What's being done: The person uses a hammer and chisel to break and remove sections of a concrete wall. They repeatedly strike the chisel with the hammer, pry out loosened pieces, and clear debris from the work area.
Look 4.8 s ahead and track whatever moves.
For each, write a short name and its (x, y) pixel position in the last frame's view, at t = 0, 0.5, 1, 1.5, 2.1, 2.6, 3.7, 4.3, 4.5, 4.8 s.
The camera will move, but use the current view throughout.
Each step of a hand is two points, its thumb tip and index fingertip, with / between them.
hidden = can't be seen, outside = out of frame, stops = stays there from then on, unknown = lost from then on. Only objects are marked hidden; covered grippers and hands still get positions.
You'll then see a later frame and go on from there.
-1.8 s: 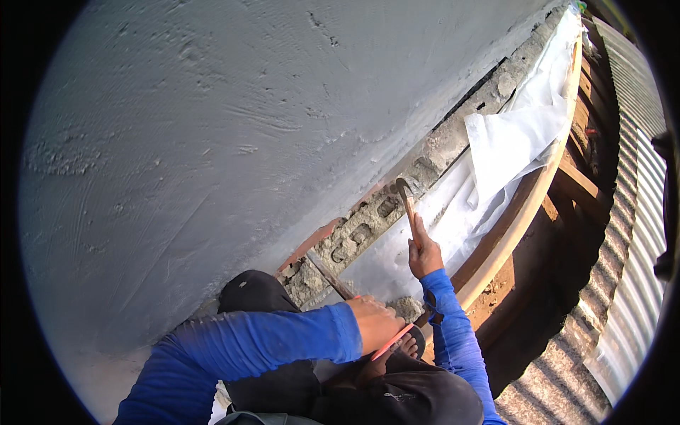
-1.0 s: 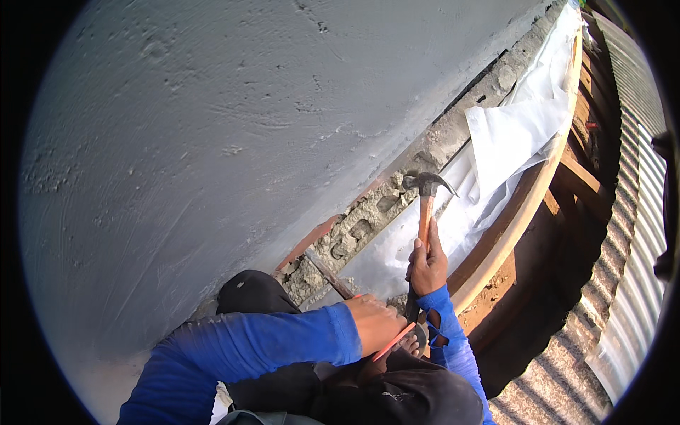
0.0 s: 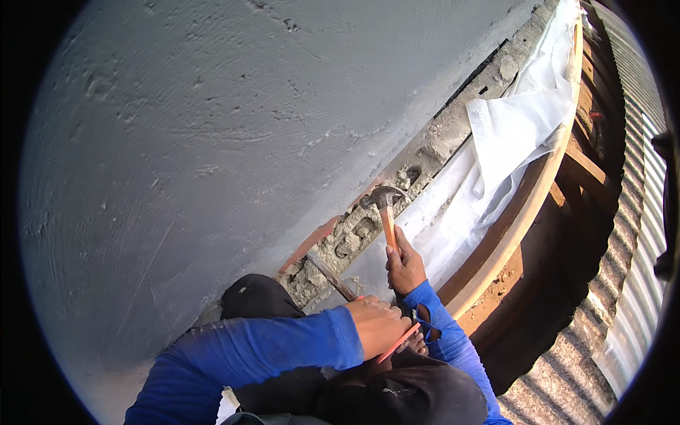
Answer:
claw hammer with wooden handle and black grip: (391, 242) (522, 188) (475, 223) (419, 250) (447, 254) (477, 289) (484, 301) (465, 297) (488, 300) (480, 303)
steel chisel with pink hand guard: (354, 299) (354, 299) (353, 298) (356, 294) (429, 267) (442, 222) (454, 211) (435, 207) (436, 207) (436, 226)
left hand: (391, 342)/(391, 329) (388, 342)/(393, 328) (384, 341)/(394, 326) (377, 329)/(390, 318) (430, 295)/(449, 286) (454, 243)/(463, 233) (476, 229)/(479, 222) (451, 223)/(454, 213) (463, 223)/(466, 212) (467, 237)/(467, 226)
right hand: (393, 243)/(400, 223) (525, 177)/(537, 163) (477, 212)/(487, 203) (418, 243)/(428, 227) (448, 245)/(457, 233) (475, 286)/(488, 272) (476, 300)/(491, 291) (460, 298)/(465, 291) (478, 298)/(479, 298) (475, 300)/(475, 298)

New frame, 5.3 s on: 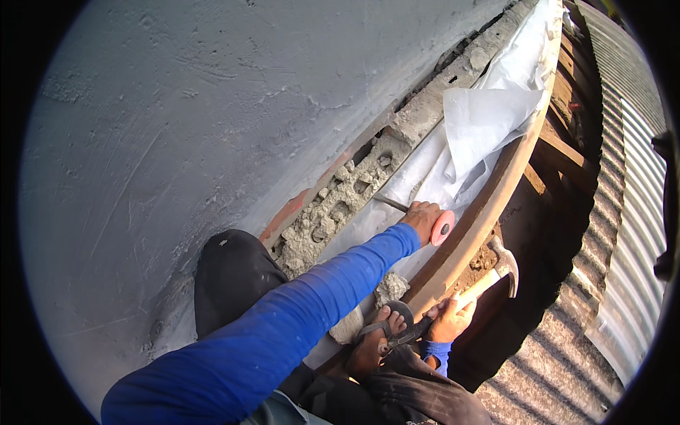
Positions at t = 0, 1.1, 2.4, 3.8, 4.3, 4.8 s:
claw hammer with wooden handle and black grip: (465, 297) (458, 288) (441, 287) (468, 288) (494, 292) (460, 264)
steel chisel with pink hand guard: (412, 211) (402, 213) (394, 213) (433, 181) stops
left hand: (439, 229)/(442, 219) (432, 222)/(429, 212) (423, 229)/(422, 222) (458, 198)/(461, 191) (461, 200)/(463, 193) (460, 203)/(464, 193)
right hand: (451, 291)/(453, 291) (449, 290)/(452, 283) (433, 291)/(436, 285) (461, 289)/(463, 283) (493, 283)/(497, 283) (464, 255)/(470, 252)

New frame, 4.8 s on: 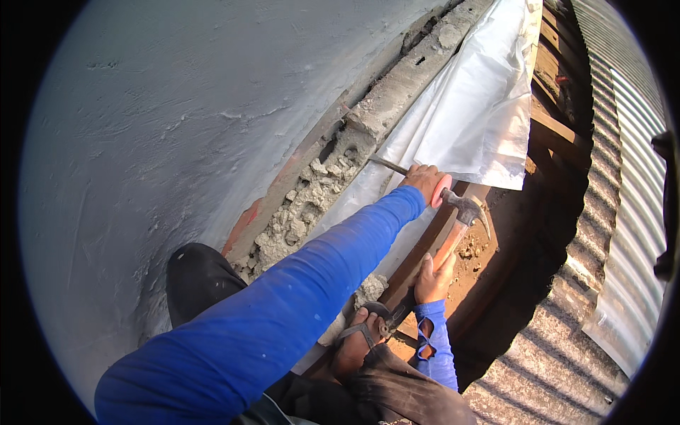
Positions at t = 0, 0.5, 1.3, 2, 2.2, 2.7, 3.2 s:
claw hammer with wooden handle and black grip: (438, 260) (447, 259) (452, 269) (501, 289) (507, 291) (489, 276) (465, 256)
steel chisel with pink hand guard: (411, 174) (410, 173) (420, 174) (414, 172) (414, 171) (413, 170) (372, 174)
left hand: (438, 193)/(442, 181) (436, 188)/(438, 180) (444, 195)/(450, 184) (438, 190)/(443, 179) (438, 188)/(443, 178) (434, 184)/(439, 174) (394, 183)/(397, 169)
right hand: (442, 251)/(448, 247) (439, 252)/(441, 254) (443, 263)/(445, 266) (502, 272)/(504, 273) (517, 277)/(515, 279) (485, 261)/(484, 264) (457, 246)/(458, 251)

